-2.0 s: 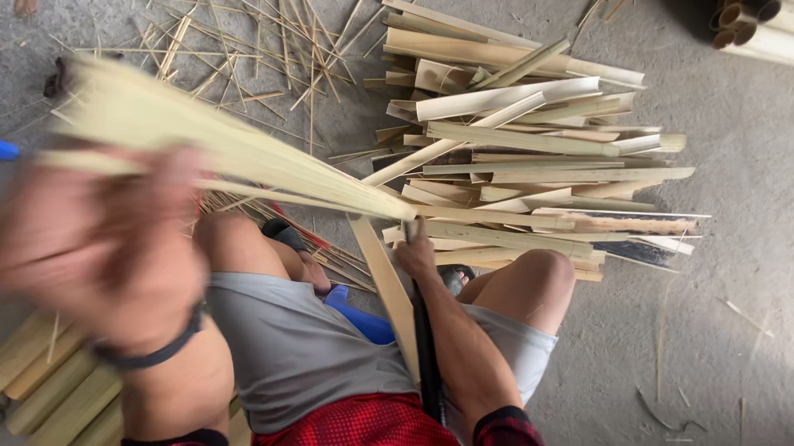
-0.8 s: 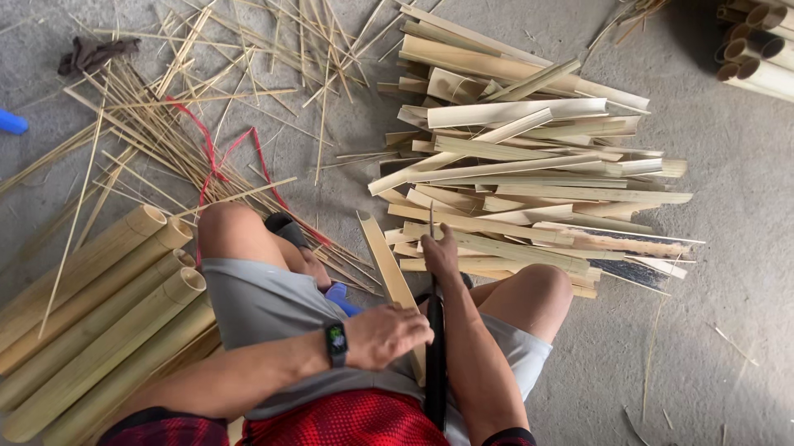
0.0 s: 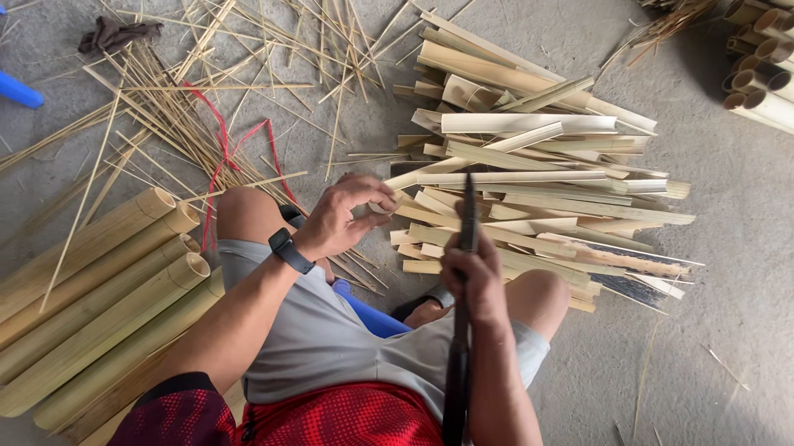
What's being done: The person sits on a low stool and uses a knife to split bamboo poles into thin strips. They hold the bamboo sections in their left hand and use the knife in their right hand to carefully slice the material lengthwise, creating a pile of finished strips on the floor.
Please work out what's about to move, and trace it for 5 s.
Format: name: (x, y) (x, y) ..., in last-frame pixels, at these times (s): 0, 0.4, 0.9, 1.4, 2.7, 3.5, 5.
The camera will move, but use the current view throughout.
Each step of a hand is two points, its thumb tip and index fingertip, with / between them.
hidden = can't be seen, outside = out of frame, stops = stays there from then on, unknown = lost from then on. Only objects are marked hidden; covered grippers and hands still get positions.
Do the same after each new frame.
long knife with black handle: (464, 297) (419, 303) (409, 309) (406, 312) (400, 320) (402, 315) (408, 314)
curved bamboo slat: (382, 204) (374, 192) (376, 190) (375, 191) (370, 209) (372, 213) (384, 217)
left hand: (388, 222)/(390, 208) (381, 220)/(377, 205) (379, 218)/(384, 202) (372, 222)/(370, 212) (370, 230)/(370, 221) (370, 236)/(376, 227) (376, 243)/(379, 233)
right hand: (452, 254)/(457, 207) (402, 264)/(409, 207) (390, 264)/(403, 204) (388, 274)/(396, 219) (381, 273)/(392, 222) (385, 281)/(406, 215) (389, 281)/(406, 214)

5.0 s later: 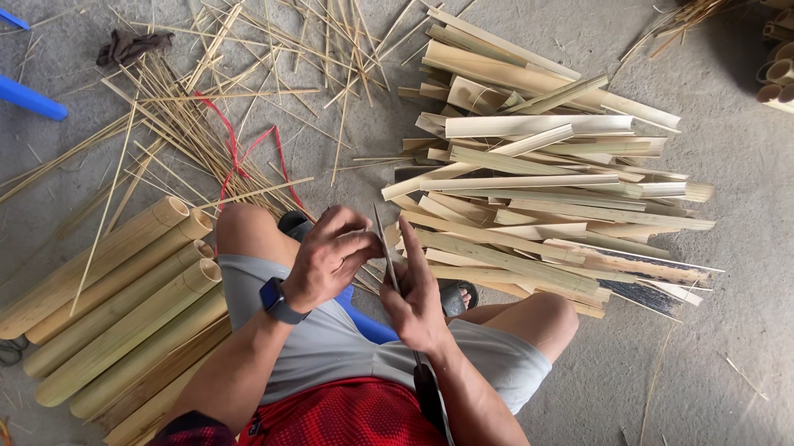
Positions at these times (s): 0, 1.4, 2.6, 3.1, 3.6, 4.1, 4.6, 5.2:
long knife with black handle: (408, 325) (413, 310) (410, 315) (409, 314) (403, 312) (405, 315) (404, 308) (408, 316)
curved bamboo slat: (377, 233) (389, 216) (389, 226) (380, 223) (378, 225) (384, 224) (379, 216) (385, 224)
left hand: (375, 252)/(377, 243) (385, 239)/(387, 233) (377, 240)/(382, 231) (370, 236)/(371, 231) (371, 242)/(375, 233) (371, 241)/(372, 233) (370, 230)/(372, 222) (367, 242)/(375, 232)
right hand: (389, 290)/(408, 220) (399, 273)/(419, 211) (393, 279)/(411, 218) (388, 276)/(402, 217) (383, 278)/(406, 213) (386, 276)/(403, 216) (390, 277)/(404, 211) (391, 289)/(403, 217)

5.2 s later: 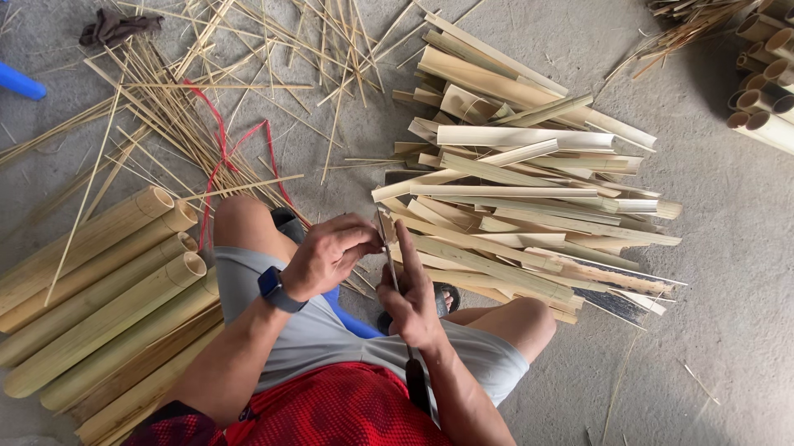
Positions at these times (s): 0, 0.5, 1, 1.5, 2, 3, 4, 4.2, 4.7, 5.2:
long knife with black handle: (403, 320) (400, 324) (400, 310) (399, 310) (402, 332) (400, 323) (406, 332) (408, 336) (431, 361) (440, 367)
curved bamboo slat: (385, 229) (372, 217) (382, 212) (385, 217) (382, 210) (389, 209) (393, 212) (375, 196) (541, 131) (536, 202)
left hand: (366, 245)/(375, 236) (360, 225)/(364, 217) (366, 227)/(369, 219) (366, 226)/(368, 217) (365, 224)/(366, 219) (369, 230)/(371, 221) (384, 239)/(370, 217) (380, 222)/(371, 215) (606, 222)/(618, 184) (249, 209)/(245, 202)
right hand: (387, 293)/(403, 223) (379, 281)/(391, 217) (382, 275)/(394, 211) (383, 277)/(392, 215) (384, 285)/(392, 232) (381, 273)/(396, 214) (383, 262)/(388, 231) (389, 282)/(392, 240) (422, 317)/(427, 287) (425, 315)/(424, 290)

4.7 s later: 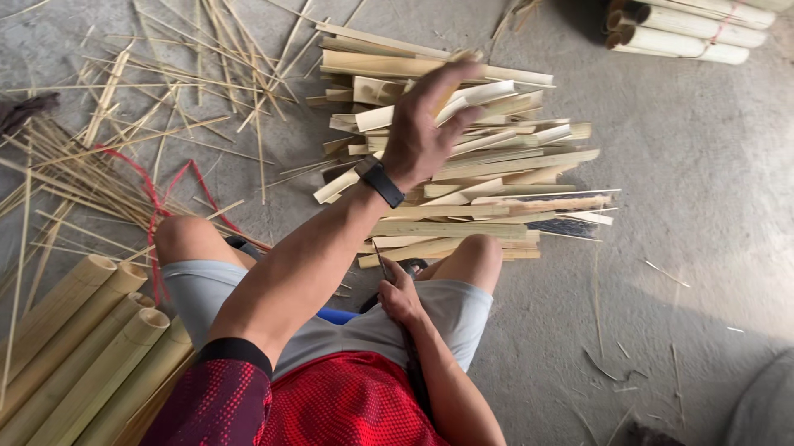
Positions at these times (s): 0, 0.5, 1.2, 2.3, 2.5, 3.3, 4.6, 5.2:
long knife with black handle: (403, 322) (412, 323) (407, 296) (391, 298) (387, 304) (386, 317) (357, 282) (317, 259)
curved bamboo slat: (444, 97) (457, 166) stops
hollow bamboo tube: hidden hidden outside (35, 247) (59, 159) (230, 179) (244, 182) (253, 195)
left hand: (469, 117)/(465, 82) (172, 223)/(166, 219) (272, 422)/(248, 396) (115, 263)/outside (126, 191)/outside (259, 186)/(198, 146) (257, 201)/(239, 189) (267, 220)/(253, 208)
right hand: (381, 285)/(380, 258) (383, 281)/(377, 260) (376, 279)/(371, 266) (360, 275)/(352, 261) (356, 277)/(354, 262) (354, 282)/(356, 264) (334, 266)/(324, 233) (296, 244)/(303, 190)

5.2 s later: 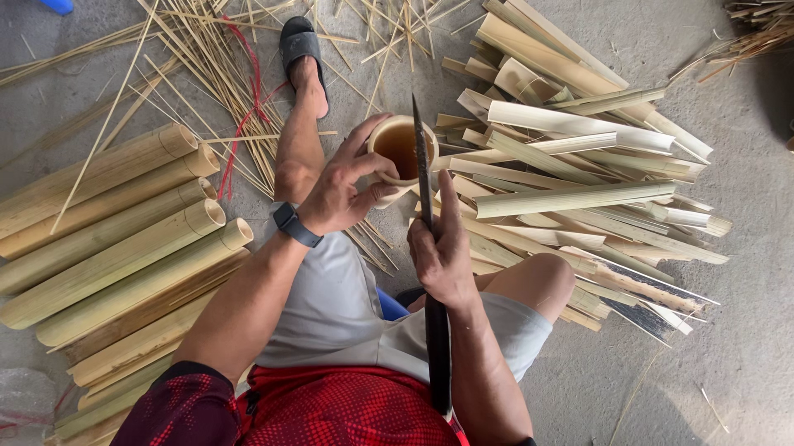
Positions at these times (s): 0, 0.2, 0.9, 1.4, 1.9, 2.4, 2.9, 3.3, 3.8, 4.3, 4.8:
long knife with black handle: (431, 254) (422, 247) (423, 245) (420, 249) (417, 239) (419, 241) (414, 212) (409, 218) (418, 231) (425, 228) (415, 245)
hollow bamboo tube: (399, 159) (401, 165) (408, 163) (406, 160) (399, 149) (399, 152) (397, 153) (390, 152) (392, 143) (405, 137) (393, 149)
left hand: (399, 190)/(395, 172) (400, 198)/(394, 179) (403, 209)/(396, 195) (388, 188)/(390, 176) (393, 171)/(388, 152) (393, 172)/(390, 156) (393, 163)/(388, 146) (385, 161)/(380, 141) (386, 169)/(382, 150) (392, 178)/(388, 164) (387, 180)/(382, 165)
right hand: (419, 229)/(448, 175) (412, 227)/(445, 172) (415, 231)/(449, 178) (410, 225)/(432, 173) (410, 240)/(412, 213) (414, 240)/(414, 214) (410, 225)/(410, 201) (405, 219)/(402, 207) (409, 226)/(407, 221) (417, 237)/(427, 219) (398, 260)/(398, 238)

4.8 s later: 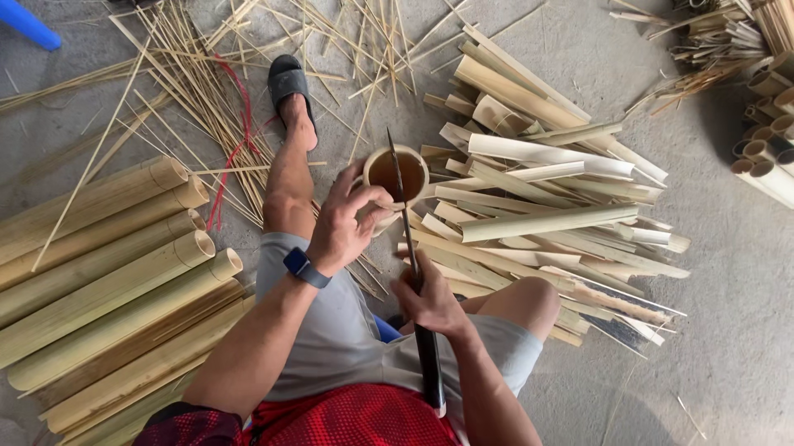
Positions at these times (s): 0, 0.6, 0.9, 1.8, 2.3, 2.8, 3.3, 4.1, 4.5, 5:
long knife with black handle: (416, 273) (498, 258) (500, 251) (484, 280) (497, 291) (434, 275) (429, 268) (487, 229) (535, 244) (499, 247)
hollow bamboo tube: (395, 183) (496, 165) (473, 168) (438, 171) (374, 201) (380, 208) (388, 221) (416, 250) (371, 246) (348, 224)
left hand: (389, 212)/(385, 198) (492, 174)/(491, 164) (476, 172)/(479, 158) (458, 160)/(455, 144) (377, 230)/(368, 214) (387, 238)/(372, 223) (398, 260)/(387, 247) (420, 275)/(411, 263) (392, 281)/(376, 270) (369, 234)/(357, 229)
right hand: (401, 288)/(399, 266) (491, 270)/(496, 265) (482, 274)/(482, 270) (474, 259)/(479, 257) (503, 302)/(484, 289) (415, 241)/(411, 254) (415, 234)/(418, 246) (476, 221)/(473, 232) (558, 197)/(548, 212) (505, 258)/(481, 278)

